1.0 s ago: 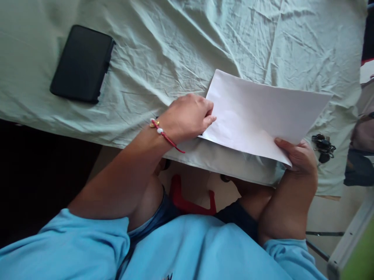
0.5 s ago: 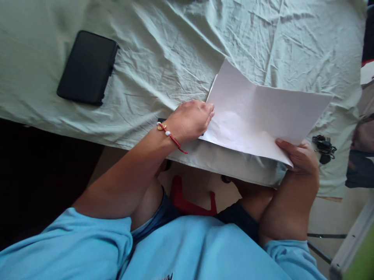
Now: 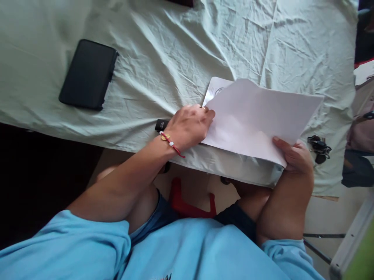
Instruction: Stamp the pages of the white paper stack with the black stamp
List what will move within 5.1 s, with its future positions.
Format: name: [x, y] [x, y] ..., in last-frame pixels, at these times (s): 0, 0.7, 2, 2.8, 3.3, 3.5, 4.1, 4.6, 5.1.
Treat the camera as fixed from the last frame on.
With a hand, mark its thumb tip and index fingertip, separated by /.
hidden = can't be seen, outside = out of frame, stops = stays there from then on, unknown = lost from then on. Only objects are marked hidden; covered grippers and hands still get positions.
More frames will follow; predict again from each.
white paper stack: [262, 122] [277, 107] [260, 118] [258, 118] [255, 118] [256, 118] [272, 103] [272, 101] [258, 112]
left hand: [207, 118]/[207, 120] [210, 108]/[211, 114] unknown
right hand: [272, 138]/[275, 135] [291, 136]/[301, 131] [277, 133]/[280, 131] [274, 132]/[277, 129] [272, 132]/[275, 129] [272, 132]/[275, 129] [285, 128]/[289, 125] [285, 125]/[290, 121] [277, 125]/[278, 124]

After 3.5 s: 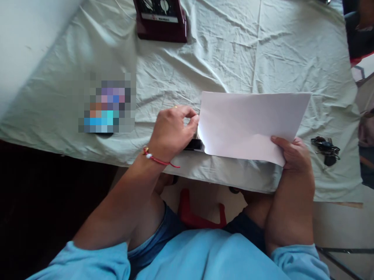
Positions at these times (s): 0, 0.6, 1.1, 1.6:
white paper stack: [252, 126] [263, 112] [262, 110] [250, 121]
left hand: [195, 117]/[197, 120] [206, 124]/[199, 105] [208, 117]/[207, 123] [210, 122]/[193, 129]
right hand: [269, 138]/[272, 134] [281, 133]/[286, 130] [281, 130]/[286, 125] [273, 131]/[276, 129]

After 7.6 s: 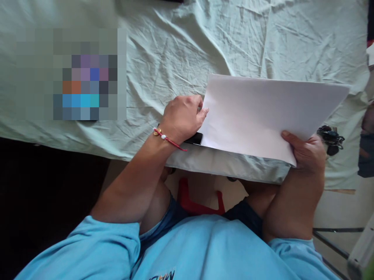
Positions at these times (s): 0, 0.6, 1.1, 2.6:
white paper stack: [268, 117] [272, 110] [286, 100] [271, 98]
left hand: [206, 110]/[203, 111] [207, 102]/[205, 107] [211, 111]/[208, 114] [214, 109]/[210, 111]
right hand: [279, 133]/[286, 130] [284, 129]/[290, 125] [298, 128]/[306, 123] [292, 126]/[294, 124]

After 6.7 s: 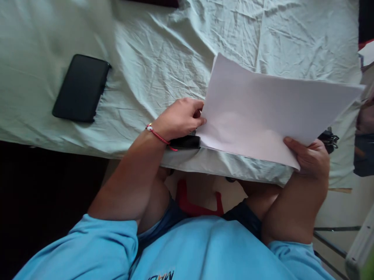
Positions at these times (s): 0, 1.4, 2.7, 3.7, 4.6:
white paper stack: [270, 113] [266, 120] [272, 119] [272, 116] [268, 114]

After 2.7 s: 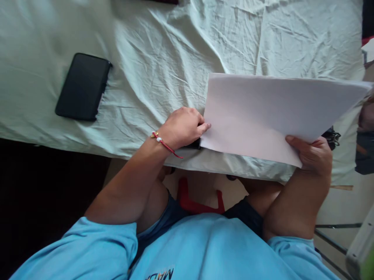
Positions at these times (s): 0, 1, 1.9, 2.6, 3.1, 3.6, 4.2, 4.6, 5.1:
white paper stack: [273, 117] [273, 113] [269, 112] [276, 101] [273, 100] [265, 103] [273, 98] [276, 96] [277, 88]
left hand: [207, 125]/[200, 133] [210, 125]/[197, 138] [207, 122]/[198, 129] [207, 120]/[200, 126] [207, 110]/[203, 104] [208, 105]/[197, 115] [211, 117]/[200, 120] [211, 95]/[198, 116] [206, 104]/[198, 114]
right hand: [284, 138]/[291, 133] [286, 137]/[294, 131] [281, 135]/[286, 130] [288, 130]/[293, 125] [289, 130]/[295, 124] [289, 125]/[290, 122] [295, 124]/[297, 120] stops

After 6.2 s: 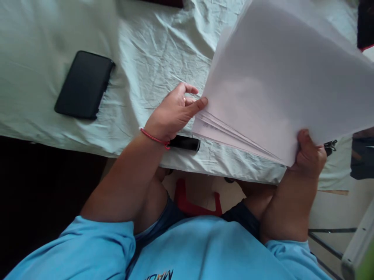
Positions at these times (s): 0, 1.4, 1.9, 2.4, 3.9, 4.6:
white paper stack: [279, 82] [260, 159] [241, 141] [269, 107] hidden [268, 113]
left hand: [207, 97]/[201, 96] [218, 124]/[218, 118] [214, 118]/[216, 118] [223, 94]/[217, 110] unknown

